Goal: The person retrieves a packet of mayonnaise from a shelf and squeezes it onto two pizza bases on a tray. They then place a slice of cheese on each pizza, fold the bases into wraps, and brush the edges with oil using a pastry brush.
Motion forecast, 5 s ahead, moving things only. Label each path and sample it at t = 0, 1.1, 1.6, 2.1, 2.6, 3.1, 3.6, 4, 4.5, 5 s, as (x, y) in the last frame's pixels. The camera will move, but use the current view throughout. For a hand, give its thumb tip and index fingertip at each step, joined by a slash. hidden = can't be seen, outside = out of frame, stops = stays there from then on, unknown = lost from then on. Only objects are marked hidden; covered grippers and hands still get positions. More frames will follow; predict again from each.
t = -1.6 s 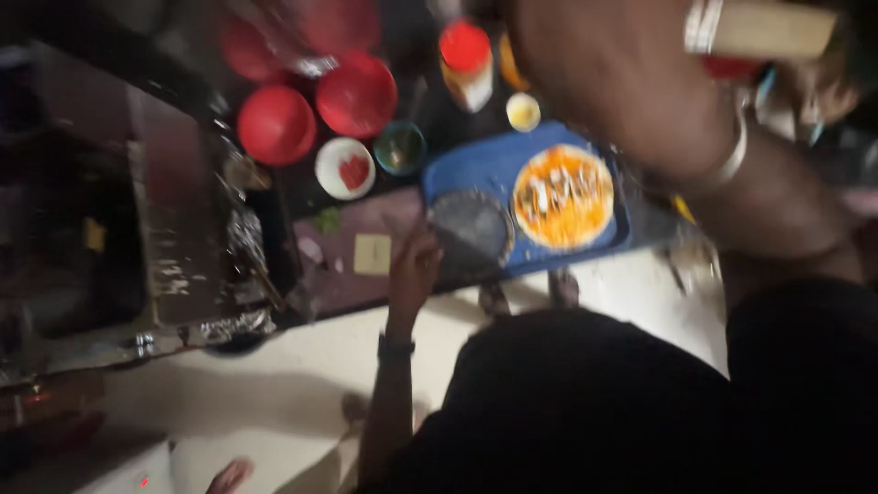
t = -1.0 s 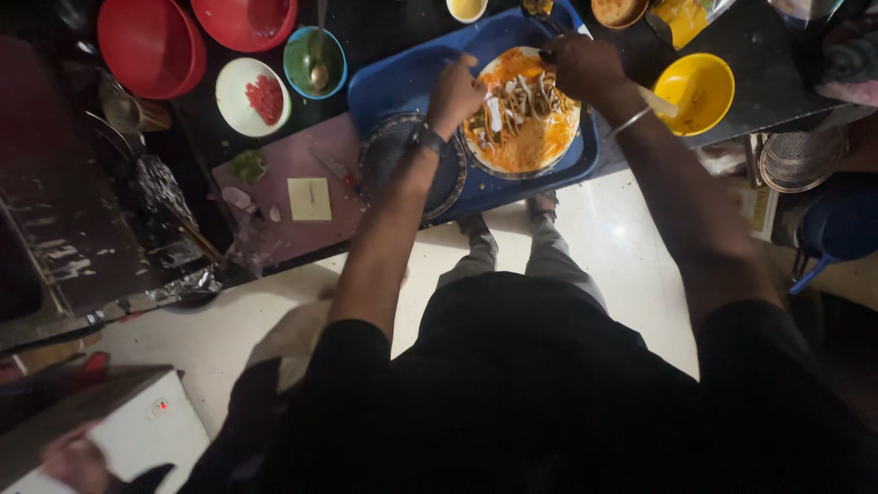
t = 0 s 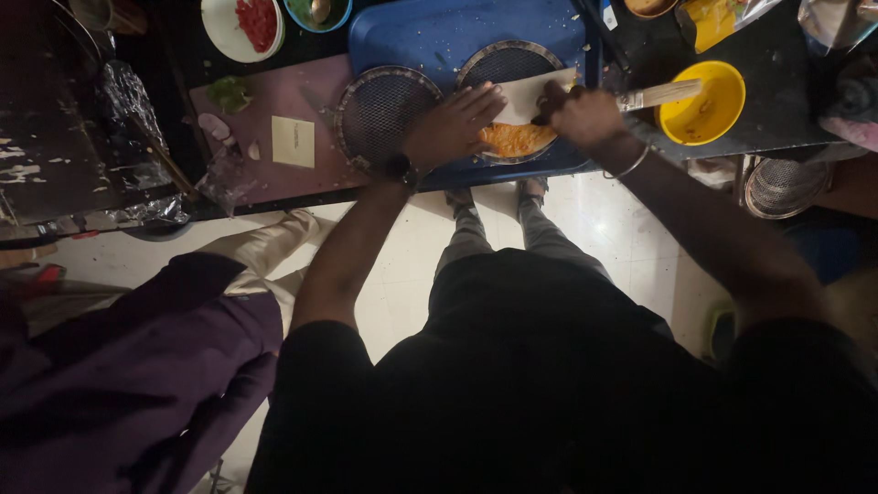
pizza base wrap with filling: (523, 113) (520, 116) (522, 116) (514, 115) (513, 115) (505, 104) (510, 95) (511, 89) (513, 89) (519, 78)
pastry brush: (631, 100) (621, 113) (621, 120) (620, 125) (609, 123) (606, 120) (625, 96) (624, 104) (623, 114) (622, 133)
left hand: (499, 149)/(508, 93) (533, 102)/(558, 63) (536, 115)/(570, 73) (487, 103)/(506, 72) (475, 130)/(494, 100) (504, 150)/(505, 108) (517, 123)/(510, 73) (515, 114)/(507, 43) (524, 100)/(512, 38) (536, 130)/(526, 61)
right hand: (561, 127)/(564, 119) (523, 145)/(517, 114) (523, 151)/(517, 129) (527, 151)/(519, 141) (512, 157)/(501, 137) (519, 135)/(518, 93) (541, 113)/(536, 90) (517, 109)/(532, 83) (521, 85)/(537, 70) (526, 72)/(557, 27)

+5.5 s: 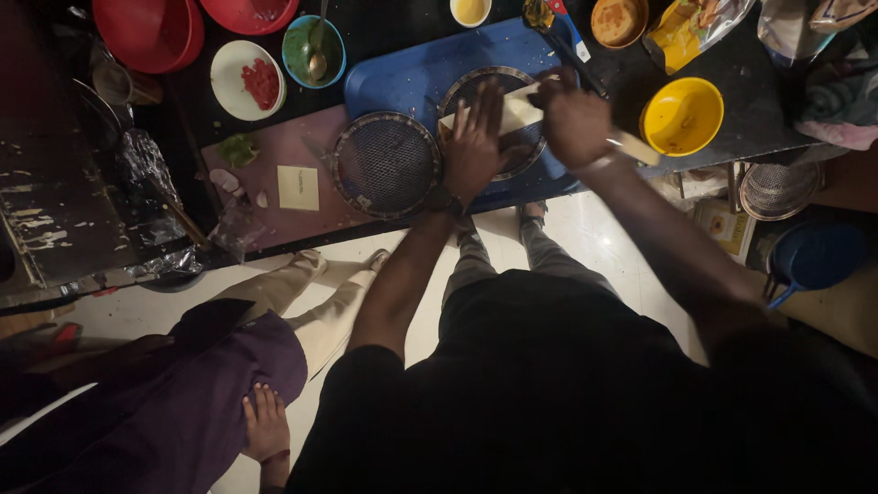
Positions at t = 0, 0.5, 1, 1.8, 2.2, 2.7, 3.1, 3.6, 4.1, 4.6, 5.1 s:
pastry brush: (620, 140) (646, 172) (531, 58) (504, 60) (507, 87) (557, 118) (559, 127) (492, 158) (480, 178) (511, 119) (463, 166)
small white cup of oil: (471, 10) (471, 10) (471, 10) (475, 10) (482, 43) (455, 87) (402, 131) (379, 152) (372, 152) (370, 156) (380, 161)
left hand: (532, 149)/(505, 81) (536, 139)/(530, 71) (494, 54)/outside (498, 52)/outside (490, 77)/(472, 10) (474, 110)/(433, 43) (422, 148)/(375, 98) (401, 167)/(350, 124) (394, 167)/(342, 125) (391, 169)/(339, 128) (400, 176)/(350, 133)
right hand: (545, 103)/(539, 84) (666, 152)/(662, 145) (543, 75)/(543, 61) (489, 81)/(485, 57) (507, 101)/(509, 77) (586, 115)/(580, 113) (552, 139)/(552, 129) (498, 185)/(485, 167) (484, 205)/(475, 186) (491, 160)/(486, 147) (480, 180)/(462, 169)

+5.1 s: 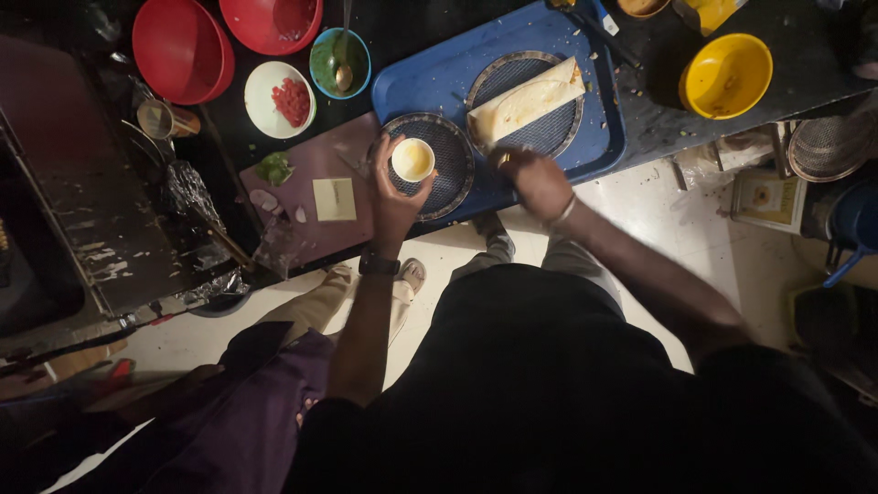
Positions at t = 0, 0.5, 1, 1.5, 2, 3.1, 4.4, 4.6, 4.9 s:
pastry brush: (497, 155) (530, 143) (579, 145) (610, 140) (654, 97) (591, 78) hidden hidden hidden
small white cup of oil: (413, 161) (438, 145) (471, 121) (483, 32) outside stops
left hand: (435, 173)/(384, 134) (458, 160)/(414, 116) (491, 144)/(450, 85) (506, 53)/outside outside (534, 122)/(546, 67) (439, 227)/(421, 217) (468, 214)/(447, 203) (501, 184)/(483, 172)
right hand: (516, 168)/(496, 159) (542, 172)/(536, 155) (581, 174)/(591, 166) (618, 179)/(612, 147) (652, 154)/(637, 131) (611, 135)/(600, 120) unknown

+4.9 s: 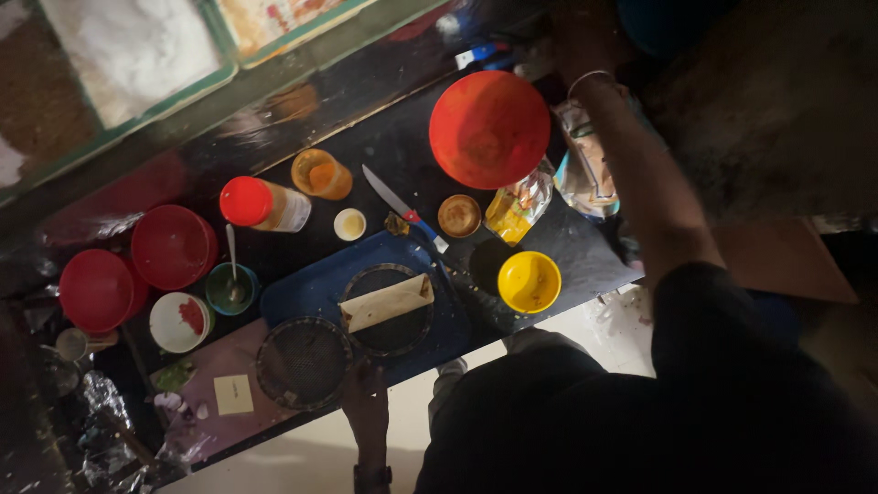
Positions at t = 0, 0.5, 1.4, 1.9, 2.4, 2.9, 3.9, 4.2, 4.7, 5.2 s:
large red-orange bowl: (490, 129) (490, 129) (490, 129) (490, 129) (490, 129) (534, 155) (548, 290) hidden hidden hidden
round brown jar lid: (460, 215) (460, 215) (460, 215) (460, 215) (460, 215) (460, 215) (445, 210) (297, 176) (323, 147) (357, 345)
jar of orange seasoning: (322, 174) (322, 174) (322, 174) (322, 174) (322, 174) (322, 174) (322, 174) (322, 174) (339, 172) (415, 332)
left hand: (381, 368)/(366, 358) (392, 346)/(372, 334) (390, 354)/(373, 344) (392, 402)/(370, 398) (388, 386)/(372, 378) (435, 300)/(417, 265) (456, 233)/(453, 183) (331, 184)/(276, 173) (351, 151)/(300, 114) (391, 377)/(369, 301)
right hand: (547, 23)/outside outside (720, 18)/outside (632, 23)/outside (589, 123)/(585, 103) (572, 194)/(570, 176) (535, 282)/(538, 277) (528, 266)/(533, 264) (621, 312)/(637, 308) (449, 336)/(442, 278)

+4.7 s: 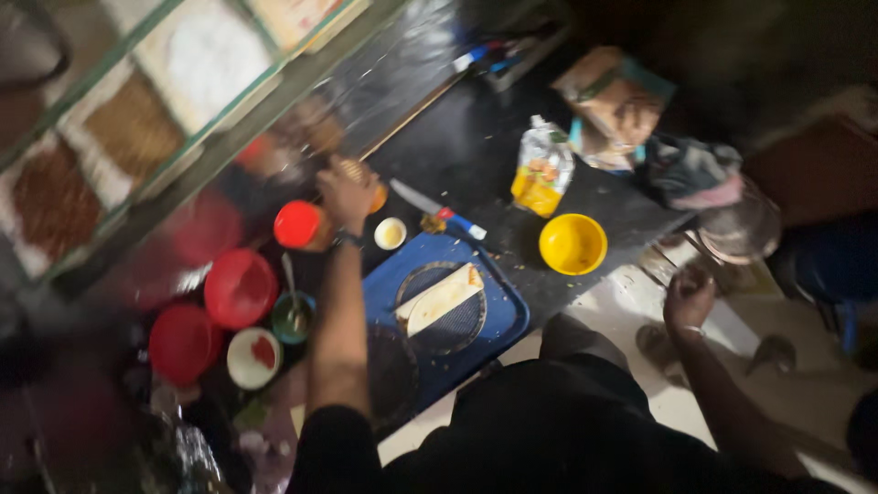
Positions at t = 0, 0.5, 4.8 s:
round brown jar lid: (353, 174) (417, 299) hidden
jar of orange seasoning: (370, 193) (470, 296) hidden
left hand: (378, 172)/(329, 148) (456, 323)/(421, 254) unknown
right hand: (679, 266)/(695, 257) (504, 296)/(485, 252) (408, 347)/(407, 327)

